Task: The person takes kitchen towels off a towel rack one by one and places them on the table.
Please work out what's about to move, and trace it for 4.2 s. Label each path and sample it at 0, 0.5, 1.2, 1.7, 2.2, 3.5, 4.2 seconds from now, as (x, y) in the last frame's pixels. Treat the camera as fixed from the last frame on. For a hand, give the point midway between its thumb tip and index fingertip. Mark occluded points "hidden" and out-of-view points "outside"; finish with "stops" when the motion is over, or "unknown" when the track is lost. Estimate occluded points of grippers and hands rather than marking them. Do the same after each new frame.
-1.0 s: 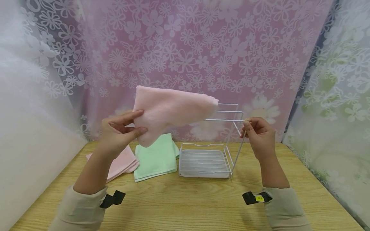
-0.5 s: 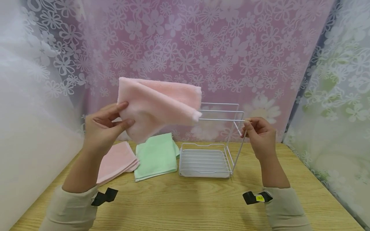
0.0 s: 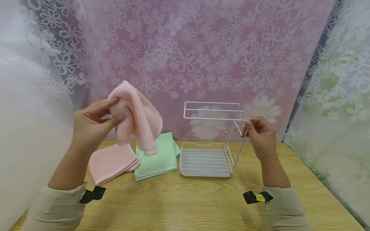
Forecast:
pink towel: (135, 117) (139, 126) (152, 149) (166, 163) (156, 171) (131, 175) (130, 175)
left hand: (125, 109) (127, 119) (144, 141) (158, 154) (148, 159) (121, 167) (119, 168)

